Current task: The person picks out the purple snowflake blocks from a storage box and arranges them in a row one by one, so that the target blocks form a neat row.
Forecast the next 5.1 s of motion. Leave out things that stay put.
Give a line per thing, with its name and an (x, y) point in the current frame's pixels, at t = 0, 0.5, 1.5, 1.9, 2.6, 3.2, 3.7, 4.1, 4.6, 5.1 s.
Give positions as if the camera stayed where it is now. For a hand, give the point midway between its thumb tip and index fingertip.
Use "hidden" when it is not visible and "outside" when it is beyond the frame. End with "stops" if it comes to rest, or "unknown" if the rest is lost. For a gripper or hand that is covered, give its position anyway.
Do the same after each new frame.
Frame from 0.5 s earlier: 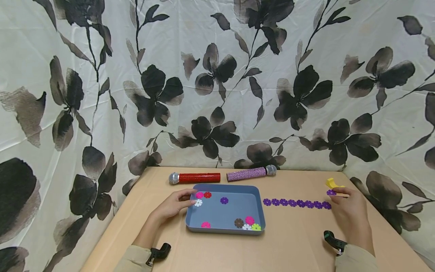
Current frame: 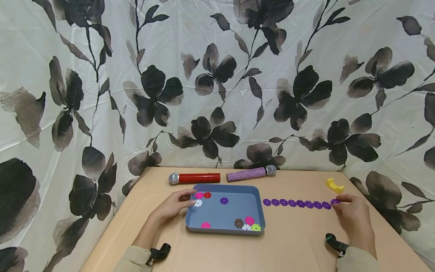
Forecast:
purple snowflake block: (224, 200) (224, 200) (224, 200) (224, 200) (224, 200) (224, 200) (224, 200) (228, 199) (233, 192) (258, 185)
right hand: (338, 204) (341, 196) (273, 174) (257, 180) (234, 187) (220, 195) (220, 204) (223, 204) (230, 194) (257, 187)

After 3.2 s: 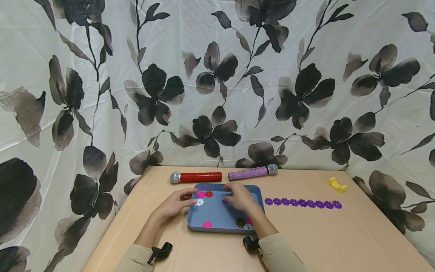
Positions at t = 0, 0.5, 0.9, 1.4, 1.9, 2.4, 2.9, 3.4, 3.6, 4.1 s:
purple snowflake block: (226, 200) (225, 200) (229, 199) (235, 191) (260, 184) (288, 180) (309, 181) (336, 190) (343, 194) (345, 200)
right hand: (221, 195) (221, 203) (225, 203) (232, 193) (259, 186) (288, 180) (310, 181) (339, 191) (348, 196) (349, 200)

